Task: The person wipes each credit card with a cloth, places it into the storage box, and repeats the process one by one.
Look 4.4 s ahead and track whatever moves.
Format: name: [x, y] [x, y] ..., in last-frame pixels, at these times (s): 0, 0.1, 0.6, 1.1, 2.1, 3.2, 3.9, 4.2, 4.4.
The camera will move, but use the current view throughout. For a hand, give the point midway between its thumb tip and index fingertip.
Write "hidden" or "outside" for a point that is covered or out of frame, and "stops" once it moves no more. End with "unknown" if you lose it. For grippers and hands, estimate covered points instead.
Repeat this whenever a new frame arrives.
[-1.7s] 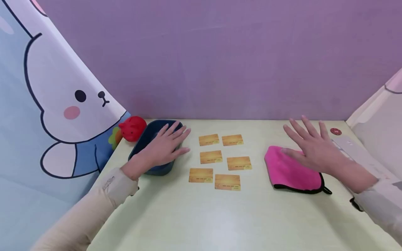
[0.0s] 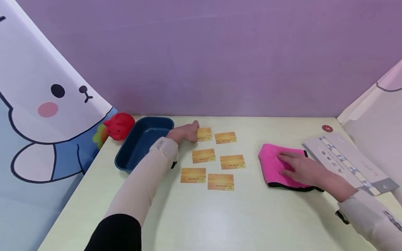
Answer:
pink cloth with black trim: [286, 168] [286, 168] [278, 163] [278, 121] [231, 122] [252, 108] [230, 124] [237, 119] [249, 114]
gold credit card: [203, 135] [203, 134] [207, 128] [219, 117] hidden [221, 117] [221, 121] [221, 123] [224, 120]
left hand: [197, 135] [197, 134] [203, 127] [209, 115] [218, 121] [212, 114] [219, 122] [219, 119] [215, 115]
right hand: [278, 165] [278, 164] [281, 160] [283, 119] [229, 129] [259, 113] [230, 128] [241, 122] [253, 115]

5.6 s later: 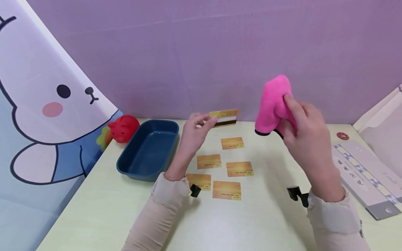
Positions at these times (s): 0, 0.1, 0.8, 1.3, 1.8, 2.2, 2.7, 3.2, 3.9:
pink cloth with black trim: [275, 106] [275, 106] [239, 121] [242, 121] [268, 110] [243, 118] [236, 125] [247, 119] [272, 109]
gold credit card: [223, 117] [223, 117] [224, 120] [224, 122] [228, 116] [224, 121] [226, 123] [228, 124] [237, 120]
left hand: [215, 118] [215, 119] [225, 120] [226, 121] [216, 113] [223, 118] [226, 124] [228, 121] [224, 117]
right hand: [285, 107] [284, 107] [243, 125] [245, 125] [274, 113] [250, 124] [238, 129] [252, 123] [278, 113]

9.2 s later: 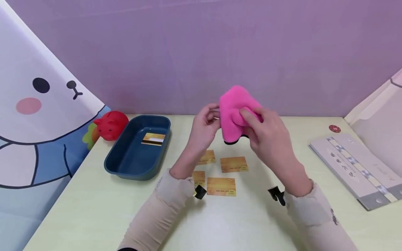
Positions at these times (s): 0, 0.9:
pink cloth with black trim: [237, 114] [230, 118]

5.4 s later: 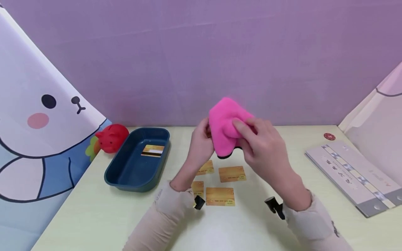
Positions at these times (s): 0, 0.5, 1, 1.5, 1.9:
pink cloth with black trim: [228, 125] [231, 126] [251, 117] [265, 111] [267, 109]
gold credit card: [227, 124] [228, 126] [229, 127] [230, 124] [188, 108]
left hand: [220, 125] [223, 127] [223, 124] [215, 119] [175, 103]
right hand: [235, 129] [237, 131] [259, 120] [274, 114] [277, 112]

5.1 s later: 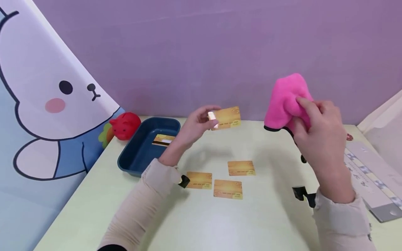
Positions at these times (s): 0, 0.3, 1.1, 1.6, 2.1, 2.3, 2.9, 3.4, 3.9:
pink cloth with black trim: [288, 102] [289, 103] [248, 117] [242, 123] [270, 112] [278, 109] [240, 125] [256, 118] [282, 107]
gold credit card: [225, 118] [232, 115] hidden hidden [237, 118] [234, 117] [235, 121] [236, 125] [238, 119]
left hand: [218, 114] [222, 111] [230, 117] [231, 120] [224, 112] [222, 111] [235, 125] [234, 120] [227, 116]
right hand: [298, 107] [300, 107] [252, 123] [244, 128] [277, 115] [283, 112] [244, 130] [262, 122] [291, 111]

